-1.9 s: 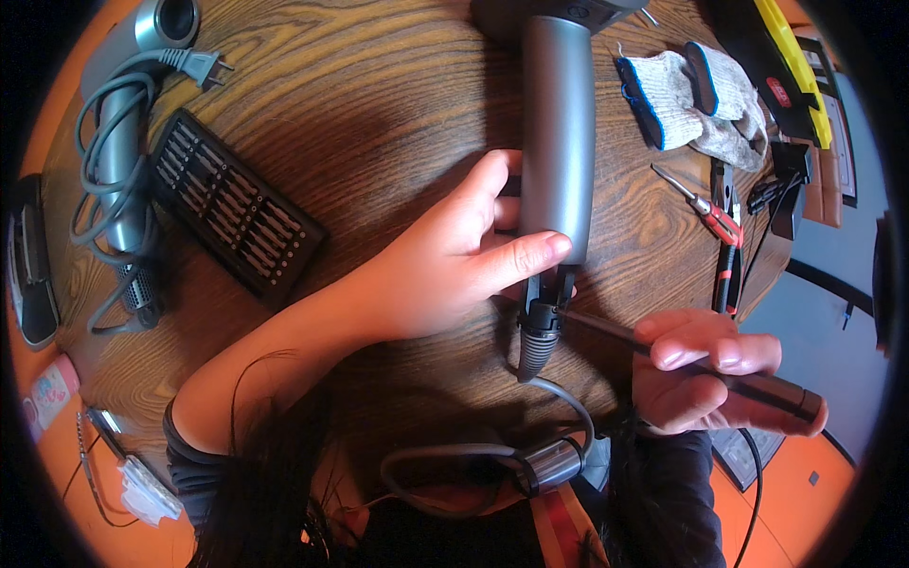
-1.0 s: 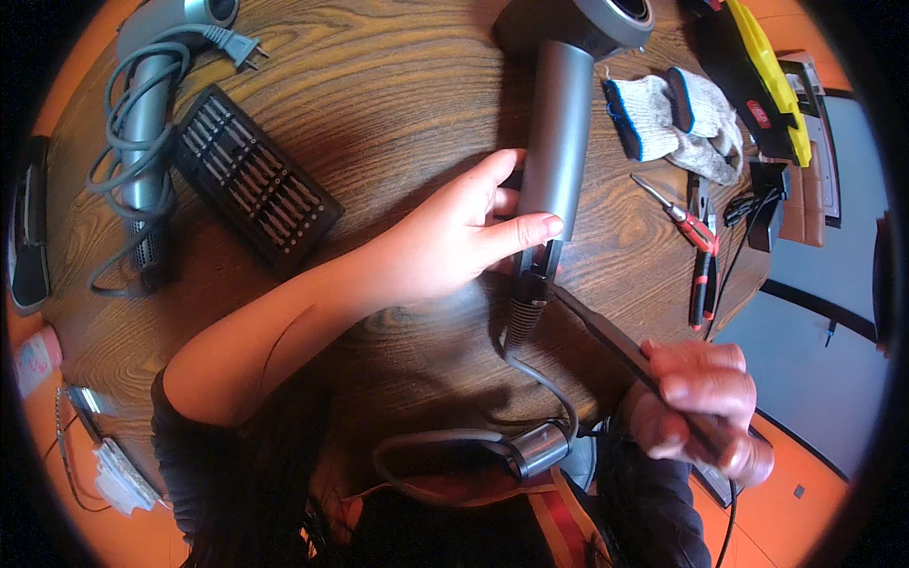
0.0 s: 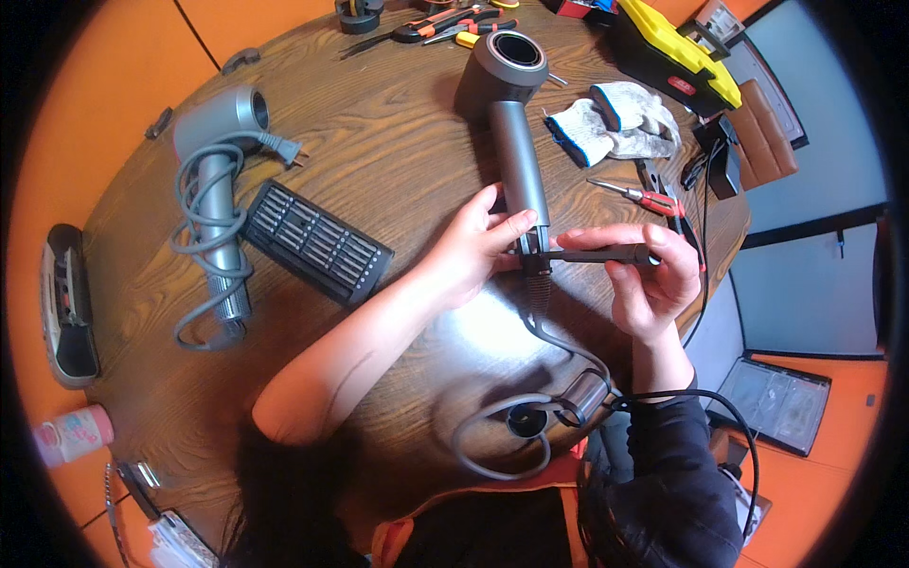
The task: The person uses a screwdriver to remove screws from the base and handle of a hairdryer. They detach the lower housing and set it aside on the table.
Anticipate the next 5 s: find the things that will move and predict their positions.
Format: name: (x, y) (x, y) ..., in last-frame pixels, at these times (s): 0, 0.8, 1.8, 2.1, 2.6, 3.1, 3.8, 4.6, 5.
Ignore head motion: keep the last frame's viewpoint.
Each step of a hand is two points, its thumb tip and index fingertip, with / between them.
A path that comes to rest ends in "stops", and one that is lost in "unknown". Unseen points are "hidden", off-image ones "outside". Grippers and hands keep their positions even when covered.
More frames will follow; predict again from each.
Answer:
slim grey precision screwdriver: (599, 256) (622, 243) (622, 243) (621, 245) (626, 236) (623, 242) (622, 253) (619, 240) (620, 237)
right hand: (600, 262)/(633, 221) (604, 253)/(686, 226) (607, 254)/(673, 225) (622, 266)/(661, 234) (641, 250)/(655, 217) (606, 263)/(669, 207) (614, 271)/(661, 218) (599, 257)/(656, 206) (589, 264)/(664, 198)

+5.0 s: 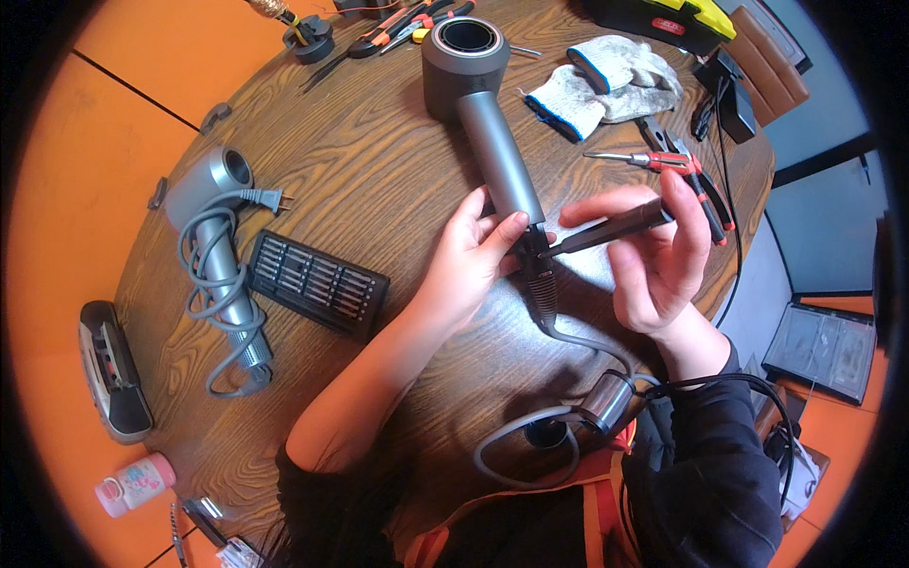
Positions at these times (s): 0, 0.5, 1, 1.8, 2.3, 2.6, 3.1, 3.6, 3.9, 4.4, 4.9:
slim grey precision screwdriver: (608, 230) (612, 246) (613, 257) (613, 244) (610, 260) (611, 268) (610, 251) (620, 232) (613, 241) (618, 255) (620, 243)
right hand: (582, 263)/(648, 175) (592, 260)/(663, 220) (601, 264)/(675, 243) (622, 256)/(666, 212) (585, 294)/(651, 260) (597, 289)/(655, 268) (601, 270)/(652, 247) (622, 246)/(691, 192) (612, 274)/(671, 212) (620, 267)/(676, 222) (615, 268)/(673, 220)

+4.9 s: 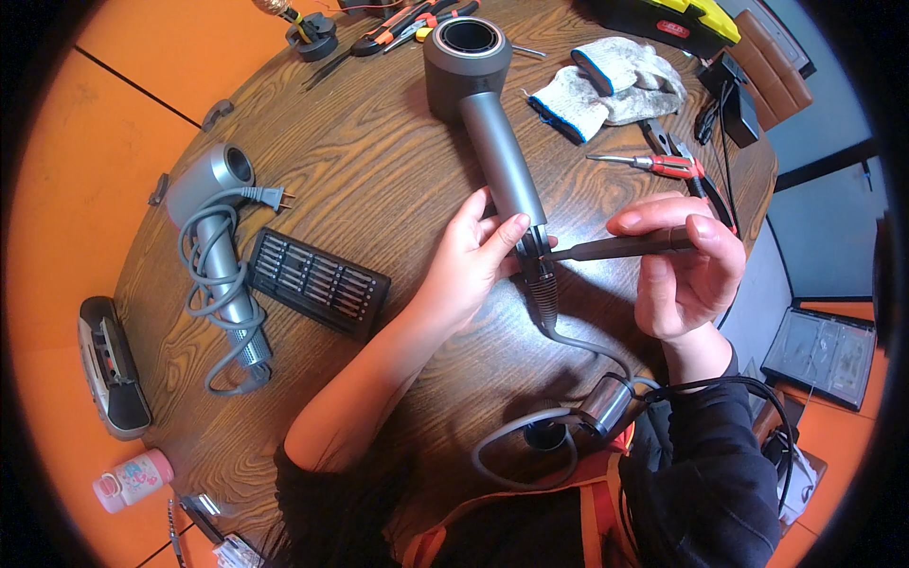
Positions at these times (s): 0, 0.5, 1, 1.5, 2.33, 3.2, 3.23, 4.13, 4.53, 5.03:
dark grey hair dryer with open handle end: (493, 143) (491, 144) (491, 143) (492, 144) (494, 141) (499, 135) (498, 136) (508, 128) (506, 129) (501, 132)
slim grey precision screwdriver: (622, 247) (622, 249) (625, 235) (620, 260) (570, 258) (581, 254) (581, 254) (587, 246) stops
left hand: (524, 214)/(520, 194) (523, 212)/(521, 192) (522, 212)/(521, 193) (523, 211)/(520, 191) (520, 217)/(515, 192) (533, 215)/(521, 188) (534, 214)/(521, 189) (545, 207)/(512, 180) (544, 209)/(512, 181) (538, 209)/(516, 185)
right hand: (617, 271)/(676, 224) (629, 257)/(699, 207) (628, 252)/(686, 205) (627, 271)/(684, 248) (545, 273)/(555, 251) (563, 265)/(560, 249) (563, 264)/(561, 249) (564, 253)/(566, 242) (564, 255)/(558, 241) (556, 259)/(553, 239)

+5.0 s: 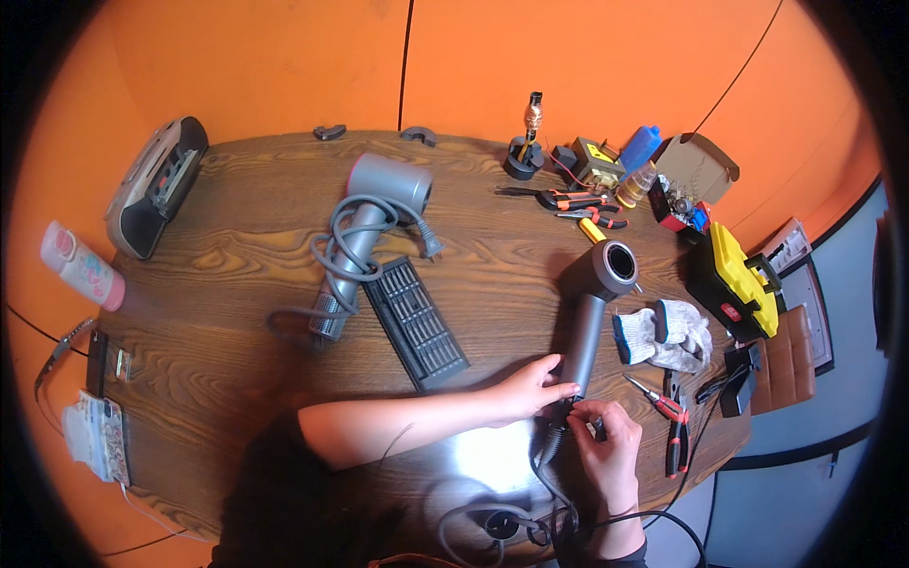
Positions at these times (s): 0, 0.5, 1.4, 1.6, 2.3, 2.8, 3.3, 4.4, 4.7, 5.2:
slim grey precision screwdriver: (598, 426) (600, 427) (599, 431) (601, 427) (593, 424) (592, 426) (596, 431) (602, 320) (620, 340) (625, 388)
right hand: (572, 421)/(582, 407) (571, 421)/(582, 403) (571, 425)/(581, 402) (571, 422)/(582, 400) (569, 423)/(578, 398) (570, 423)/(577, 398) (574, 427)/(577, 404) (582, 299)/(571, 264) (621, 312)/(608, 275) (640, 354)/(643, 319)

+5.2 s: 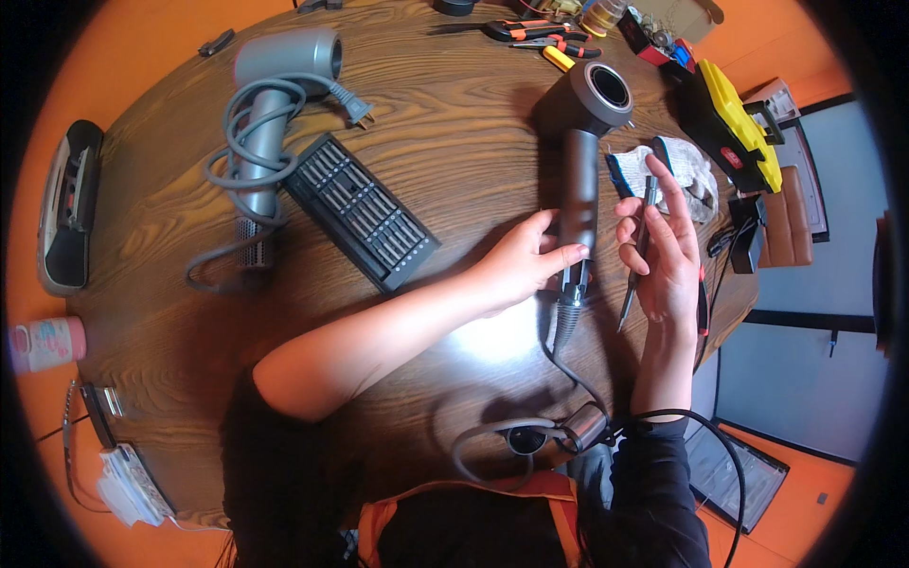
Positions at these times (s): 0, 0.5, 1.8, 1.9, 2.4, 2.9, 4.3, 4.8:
slim grey precision screwdriver: (641, 247) (655, 236) (676, 237) (677, 237) (676, 240) (690, 246) (626, 261) (626, 261)
left hand: (581, 248)/(572, 219) (579, 253)/(556, 185) (567, 269)/(567, 192) (565, 268)/(565, 192) (566, 272)/(563, 197) (571, 255)/(558, 191) (569, 254)/(559, 190) (562, 253)/(552, 196)
right hand: (655, 205)/(649, 160) (683, 210)/(679, 181) (706, 215)/(707, 193) (705, 215)/(705, 193) (708, 216)/(709, 192) (698, 202)/(700, 182) (623, 220)/(627, 214) (648, 268)/(653, 261)

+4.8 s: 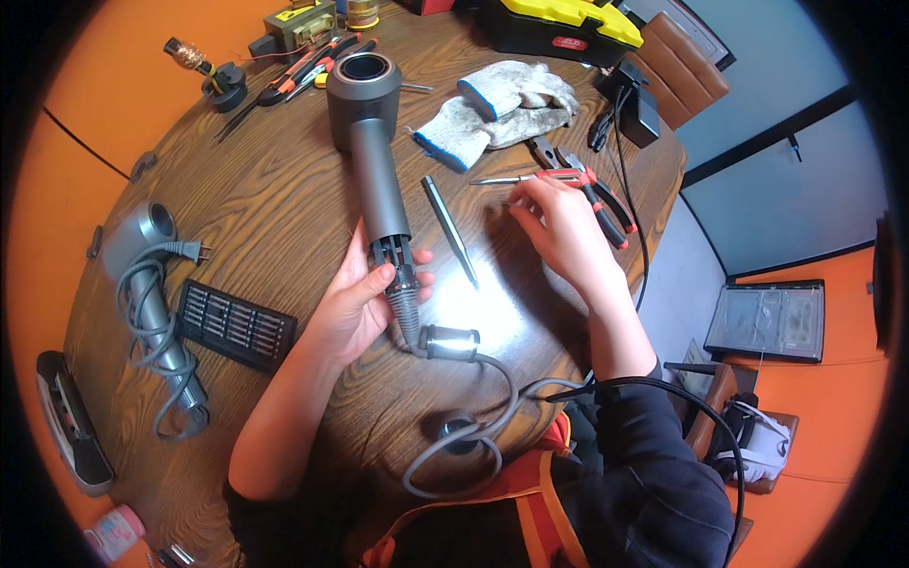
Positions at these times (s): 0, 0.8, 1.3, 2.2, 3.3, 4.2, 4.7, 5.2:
dark grey hair dryer with open handle end: (376, 166) (384, 166) (376, 168) (389, 153) (409, 178) (410, 175) (401, 155) hidden
red-handled screwdriver: (540, 177) (542, 178) (486, 221) (341, 224) (309, 182) (295, 153) (278, 191) (147, 119)
tiny metal screw: (345, 233) (345, 233) (345, 233) hidden (304, 230) hidden hidden hidden
left hand: (391, 265)/(379, 211) (408, 269)/(381, 202) (419, 266)/(377, 201) (454, 271)/(418, 214) (455, 267)/(412, 202) (459, 262)/(398, 194) (466, 261)/(406, 193) (482, 244)/(452, 196)
right hand: (518, 212)/(519, 201) (552, 190)/(551, 175) (473, 243)/(504, 238) (356, 238)/(364, 216) (337, 218)/(327, 193) (314, 183)/(308, 171) (292, 211)/(290, 196) (155, 136)/(158, 123)

